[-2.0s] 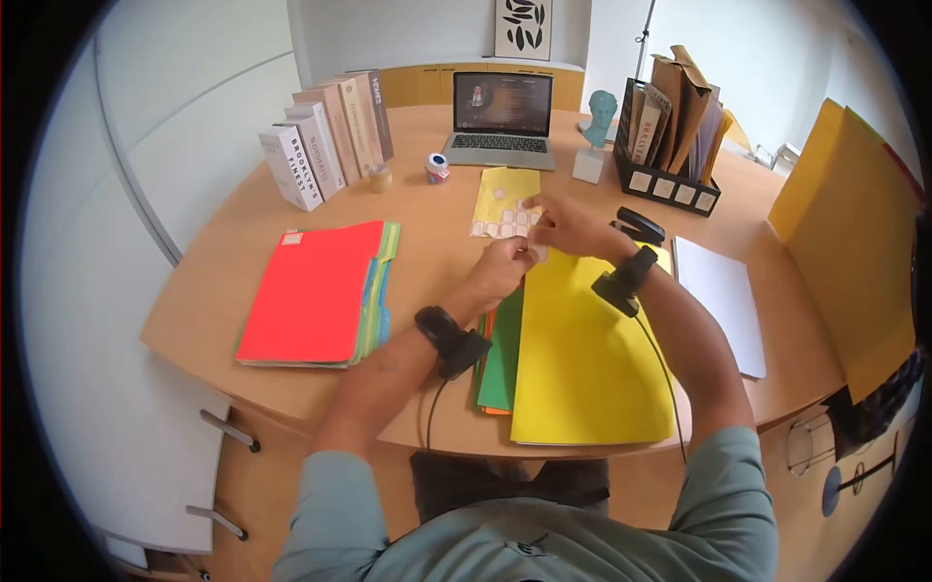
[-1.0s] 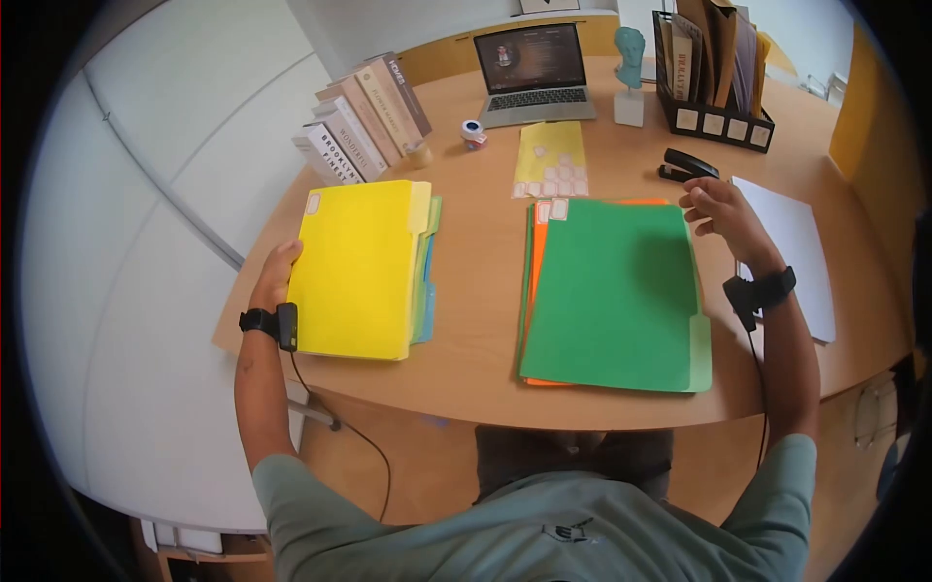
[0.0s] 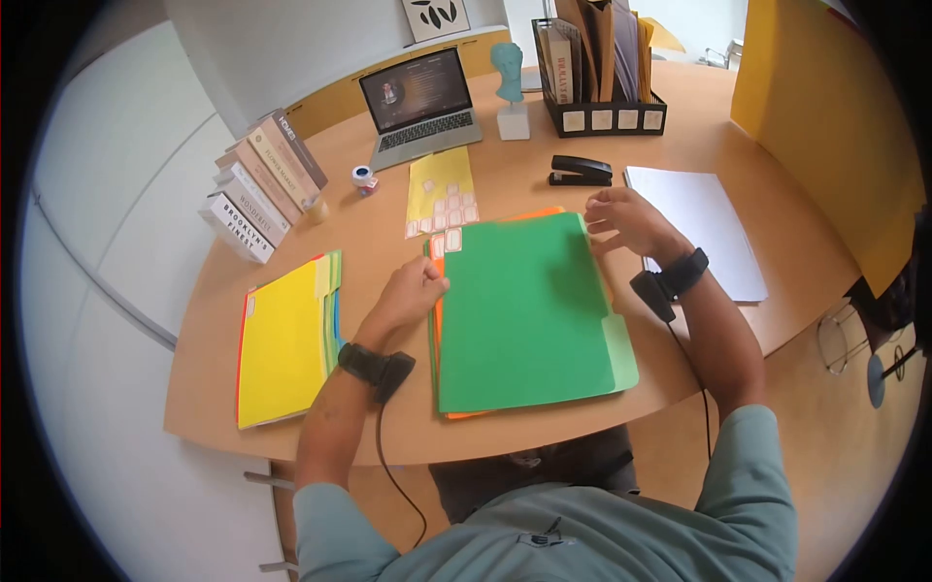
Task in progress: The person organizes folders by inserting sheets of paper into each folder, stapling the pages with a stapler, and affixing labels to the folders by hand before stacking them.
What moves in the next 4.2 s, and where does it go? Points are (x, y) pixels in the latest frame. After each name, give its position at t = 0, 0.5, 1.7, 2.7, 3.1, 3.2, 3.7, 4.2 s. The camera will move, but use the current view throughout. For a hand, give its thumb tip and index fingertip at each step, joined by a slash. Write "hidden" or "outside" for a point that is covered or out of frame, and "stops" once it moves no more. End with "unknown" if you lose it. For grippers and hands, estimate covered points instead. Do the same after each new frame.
green folder: (527, 313) (512, 303) (446, 322) (451, 329) (418, 332) (417, 328) hidden hidden
white paper sheet: (703, 230) (703, 230) (687, 232) (604, 203) (521, 299) (515, 301) (520, 307) (520, 310)
left hand: (445, 284)/(434, 282) (430, 259)/(420, 250) (404, 226)/(411, 226) (404, 224)/(410, 224) (399, 224)/(404, 224) (398, 228)/(403, 228) unknown
right hand: (590, 206)/(589, 213) (532, 185)/(527, 187) (727, 217)/(736, 218) (661, 151)/(656, 149) (556, 244)/(557, 240) (553, 246)/(556, 247) (562, 243)/(574, 252) (566, 229)/(576, 228)

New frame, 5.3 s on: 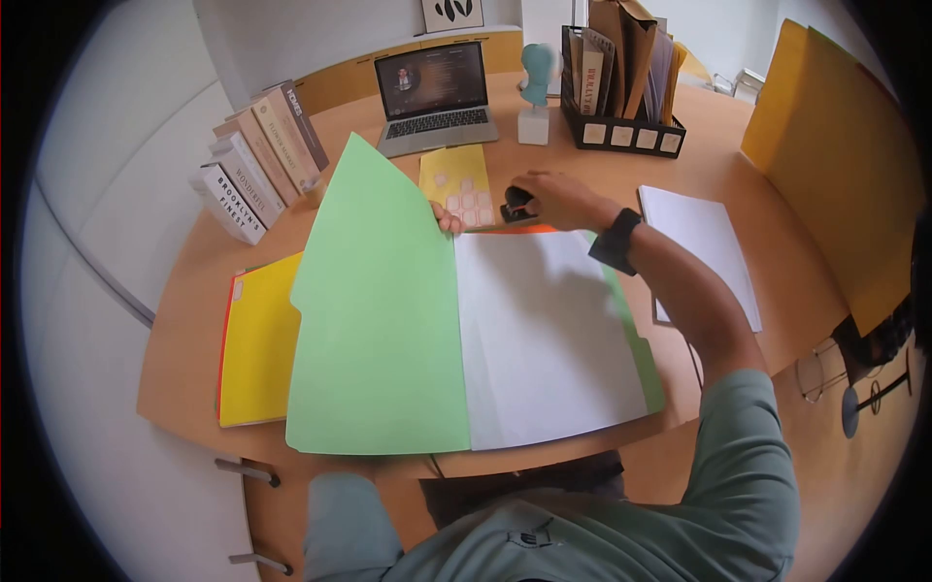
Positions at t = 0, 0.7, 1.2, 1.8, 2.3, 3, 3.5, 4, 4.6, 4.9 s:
green folder: hidden hidden hidden hidden hidden hidden (434, 315) (518, 353) (510, 355) (510, 357)
black stapler: (524, 204) (519, 229) (518, 237) (560, 189) (571, 187) stops
small red-bordered label: hidden hidden hidden hidden hidden hidden hidden (467, 222) (445, 262) (449, 263)
right hand: (529, 215)/(515, 199) (528, 233)/(512, 223) (526, 240)/(512, 233) (562, 187)/(552, 179) (485, 208)/(484, 214) (489, 219)/(489, 219) (511, 166)/(512, 172) (472, 217)/(475, 222) (450, 258)/(450, 253) (455, 253)/(455, 248)

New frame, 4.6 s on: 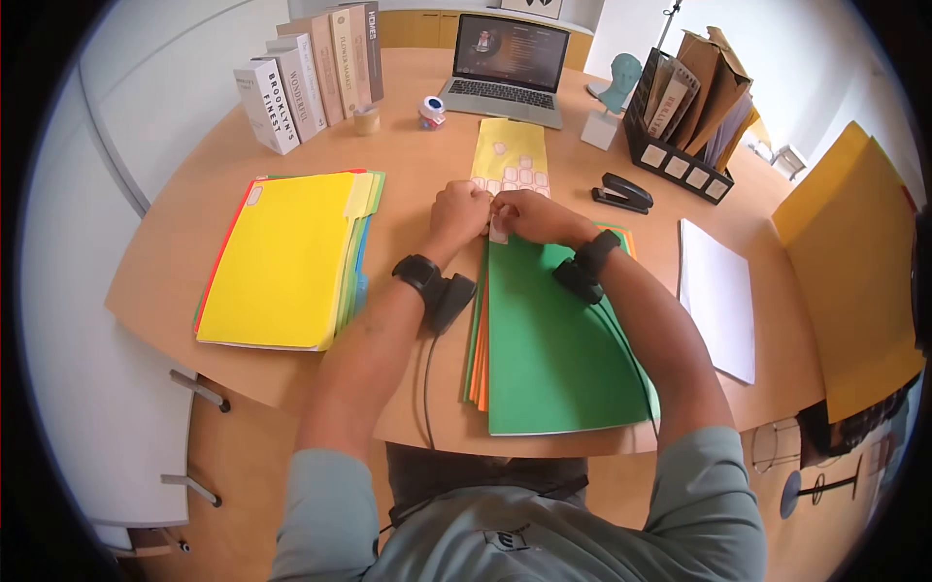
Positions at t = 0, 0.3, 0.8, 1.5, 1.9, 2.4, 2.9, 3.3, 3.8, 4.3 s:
green folder: (561, 338) (567, 340) (607, 319) (267, 248) (284, 258) stops
orange folder: (481, 364) (481, 364) (481, 364) (481, 364) (481, 364) (582, 324) (551, 319) (496, 301) stops
white paper sheet: (718, 298) (718, 298) (718, 298) (718, 298) (718, 298) (718, 298) (718, 298) (718, 298) (711, 300) (734, 287)
small red-bordered label: (498, 226) (503, 227) (558, 109) (236, 170) (251, 192) stops
left hand: (480, 195)/(480, 204) (495, 192)/(497, 202) (504, 170)/(499, 178) (213, 208)/(215, 218) (371, 137)/(377, 142) (531, 187)/(541, 198) (500, 164)/(524, 168) (492, 165)/(514, 168) stops
right hand: (499, 223)/(498, 219) (508, 220)/(508, 215) (630, 99)/(616, 91) (665, 235)/(648, 238) (681, 236)/(661, 242) (673, 245)/(655, 250) (611, 166)/(559, 162) (686, 234)/(688, 223) (743, 303)/(749, 307) (779, 285)/(776, 286)

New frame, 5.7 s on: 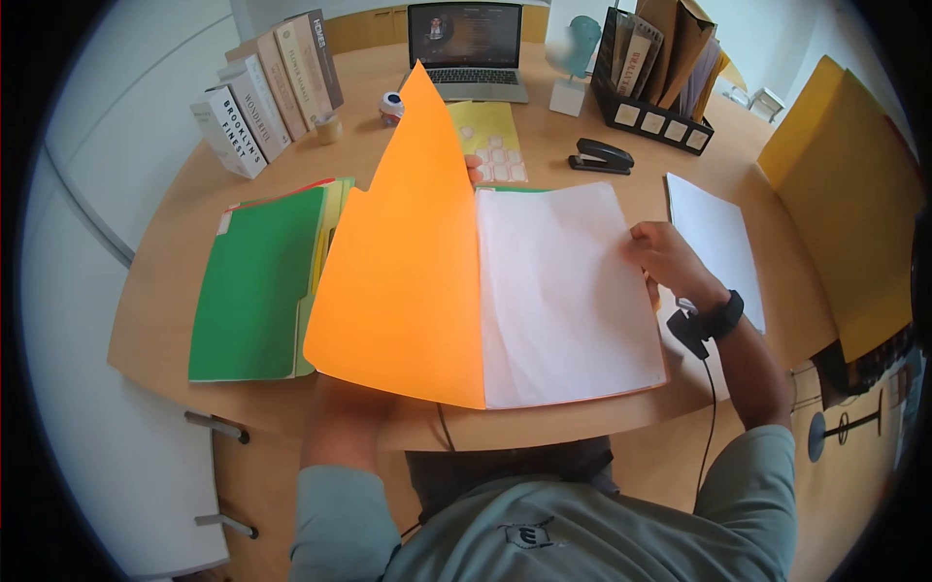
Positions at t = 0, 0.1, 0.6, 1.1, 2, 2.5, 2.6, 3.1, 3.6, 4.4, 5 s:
orange folder: (422, 284) (421, 287) (426, 287) (430, 286) (416, 282) (420, 282) (420, 282) (420, 280) (415, 282) (546, 288) (552, 303)
black stapler: (601, 157) (601, 157) (601, 157) (601, 157) (588, 148) (547, 173) (550, 173) (547, 183) (545, 189) (621, 162) (621, 162)
left hand: (444, 158)/(464, 161) (443, 159)/(464, 162) (454, 150)/(474, 155) (453, 151)/(473, 157) (466, 149)/(482, 156) (473, 145)/(488, 154) (471, 147)/(487, 155) (461, 144)/(475, 152) (455, 141)/(469, 149) (468, 179)/(453, 170) (470, 193)/(465, 190)
right hand: (627, 248)/(629, 259) (629, 249)/(633, 260) (632, 259)/(633, 247) (631, 253)/(634, 242) (597, 151)/(587, 134) (560, 174)/(541, 160) (564, 175)/(544, 161) (558, 194)/(538, 177) (556, 196)/(542, 186) (615, 139)/(611, 133) (517, 174)/(514, 176)

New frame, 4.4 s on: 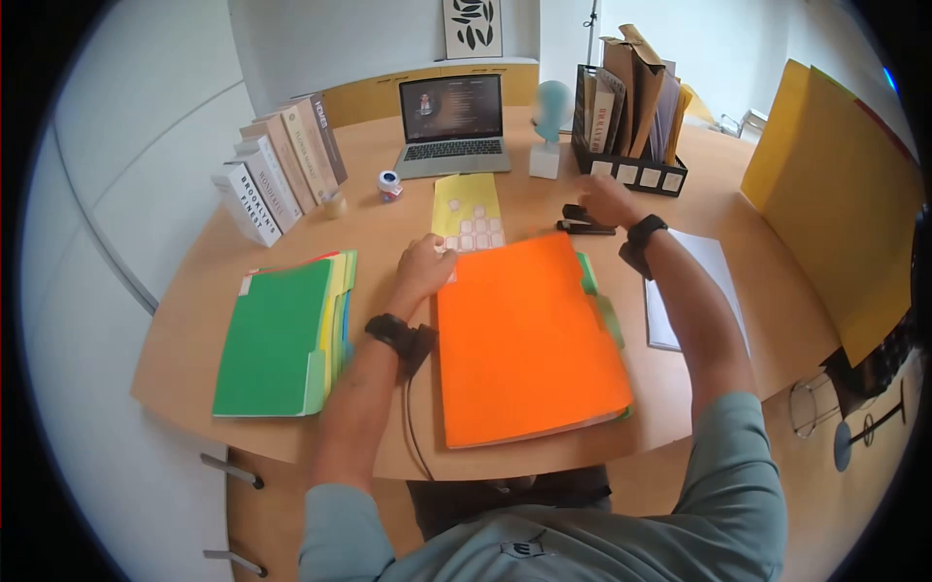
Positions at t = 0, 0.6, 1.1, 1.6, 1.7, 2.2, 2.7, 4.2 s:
orange folder: (527, 342) (528, 354) (529, 355) (528, 364) (526, 363) (539, 359) (338, 287) (285, 338)
green folder: (607, 313) (607, 313) (607, 313) (607, 313) (607, 313) (607, 313) (607, 313) (542, 342)
small red-bordered label: hidden hidden (497, 234) (458, 257) (467, 261) (529, 238) (285, 178) (255, 281)
left hand: (451, 250)/(440, 242) (453, 263)/(450, 260) (451, 259)/(453, 260) (447, 258)/(452, 250) (452, 263)/(457, 259) (501, 277)/(506, 284) (264, 235)/(281, 235) (458, 231)/(476, 237)
right hand: (583, 199)/(580, 193) (496, 242)/(494, 244) (500, 244)/(496, 243) (457, 267)/(463, 261) (466, 252)/(471, 251) (532, 226)/(528, 232) (640, 212)/(625, 214) (618, 251)/(609, 256)

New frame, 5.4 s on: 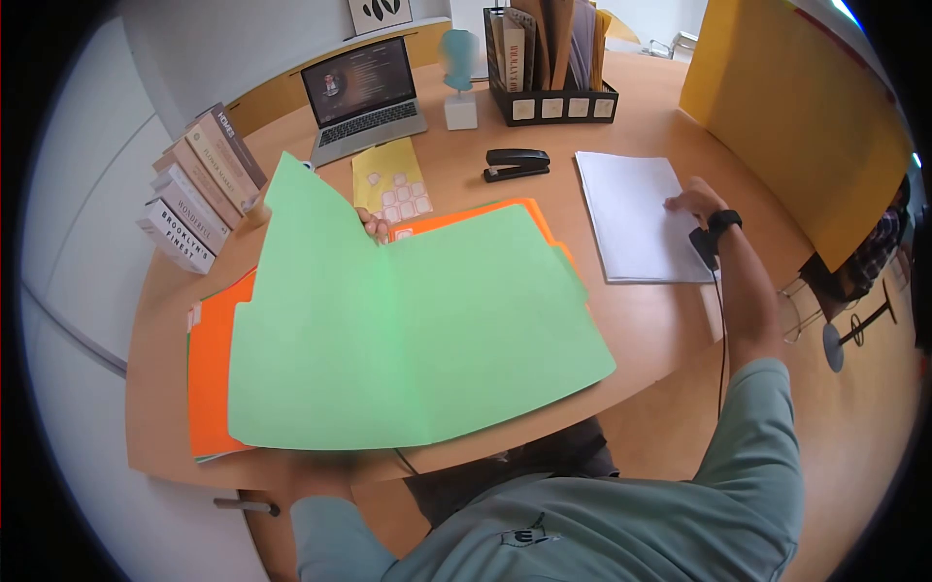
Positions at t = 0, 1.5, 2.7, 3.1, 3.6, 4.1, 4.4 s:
green folder: (415, 335) (363, 334) (361, 334) (360, 336) (356, 333) stops
white paper sheet: (641, 217) (490, 305) (489, 318) stops
black stapler: (517, 164) (517, 164) (517, 164) (517, 164) (507, 164) (447, 183) (423, 211)
left hand: (346, 223)/(362, 222) (363, 217)/(376, 221) stops
right hand: (671, 206)/(683, 202) (535, 245)/(541, 253) (534, 253)/(541, 254) (540, 255)/(544, 250) (514, 156)/(505, 142) (455, 188)/(443, 176) (433, 209)/(422, 209)

